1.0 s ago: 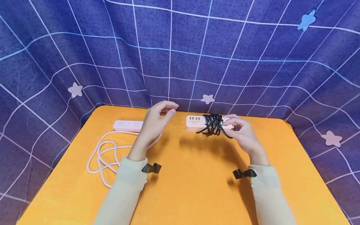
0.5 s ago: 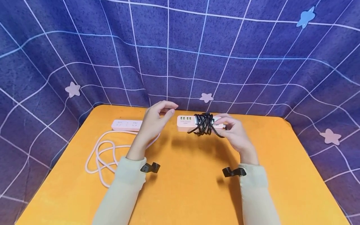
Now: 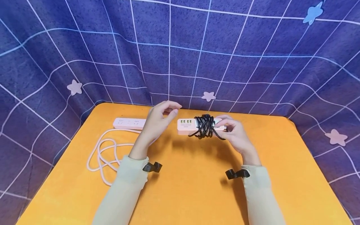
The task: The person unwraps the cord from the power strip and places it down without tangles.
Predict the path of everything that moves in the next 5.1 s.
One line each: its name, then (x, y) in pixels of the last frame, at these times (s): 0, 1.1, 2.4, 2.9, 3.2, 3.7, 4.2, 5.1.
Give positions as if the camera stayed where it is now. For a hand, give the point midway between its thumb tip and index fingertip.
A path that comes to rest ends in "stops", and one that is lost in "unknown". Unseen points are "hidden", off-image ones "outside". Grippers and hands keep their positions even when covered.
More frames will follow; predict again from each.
power strip with black cord: (202, 126) (199, 128) (198, 130) (202, 123) (204, 121) (207, 118) (207, 117) (211, 114)
left hand: (175, 109) (196, 110) (197, 116) (195, 102) (195, 98) (191, 100) (189, 109) (184, 133)
right hand: (211, 130) (209, 132) (209, 134) (211, 128) (213, 127) (215, 125) (215, 124) (218, 121)

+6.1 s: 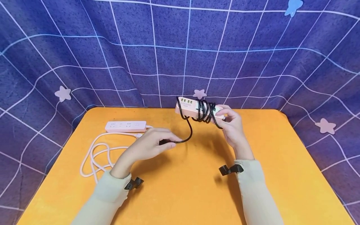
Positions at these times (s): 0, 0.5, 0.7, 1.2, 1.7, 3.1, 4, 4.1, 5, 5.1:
left hand: (175, 143) (170, 143) (168, 142) (166, 139) (163, 132) (158, 125) (138, 186) (139, 189) (149, 171) (148, 154)

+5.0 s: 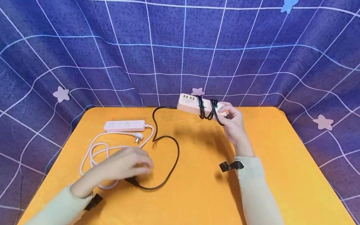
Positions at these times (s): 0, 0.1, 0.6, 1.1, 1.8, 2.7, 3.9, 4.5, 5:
power strip with black cord: (202, 108) (202, 107) (201, 108) (200, 109) (200, 109) (195, 115) (200, 109) stops
left hand: (147, 170) (146, 153) (146, 115) (156, 113) (160, 122) (165, 105) (168, 111) (164, 135) (161, 149)
right hand: (213, 115) (213, 115) (212, 116) (211, 116) (211, 116) (208, 121) (210, 115) stops

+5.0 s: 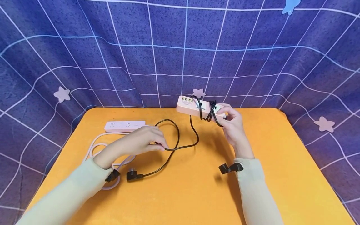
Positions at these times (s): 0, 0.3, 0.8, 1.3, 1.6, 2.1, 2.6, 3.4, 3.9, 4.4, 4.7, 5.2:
left hand: (162, 150) (159, 155) (151, 160) (150, 164) (154, 160) (170, 138) (182, 133) (186, 132) (186, 133) (181, 126) (175, 115) (170, 101)

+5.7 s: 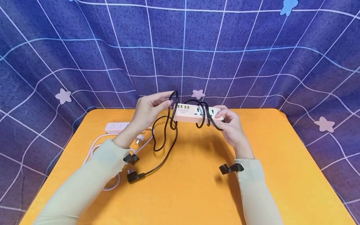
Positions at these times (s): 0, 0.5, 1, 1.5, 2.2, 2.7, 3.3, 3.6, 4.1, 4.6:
left hand: (168, 97) (171, 96) (176, 105) (180, 122) (187, 143) (188, 156) (186, 173) (185, 179) (185, 166) (179, 131)

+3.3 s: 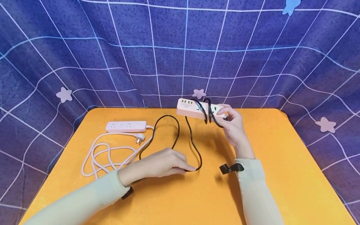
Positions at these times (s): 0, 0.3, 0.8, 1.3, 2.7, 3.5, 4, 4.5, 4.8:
left hand: (187, 173) (185, 178) (186, 165) (180, 130) (173, 113) (171, 104) (171, 101) (173, 103) (175, 107)

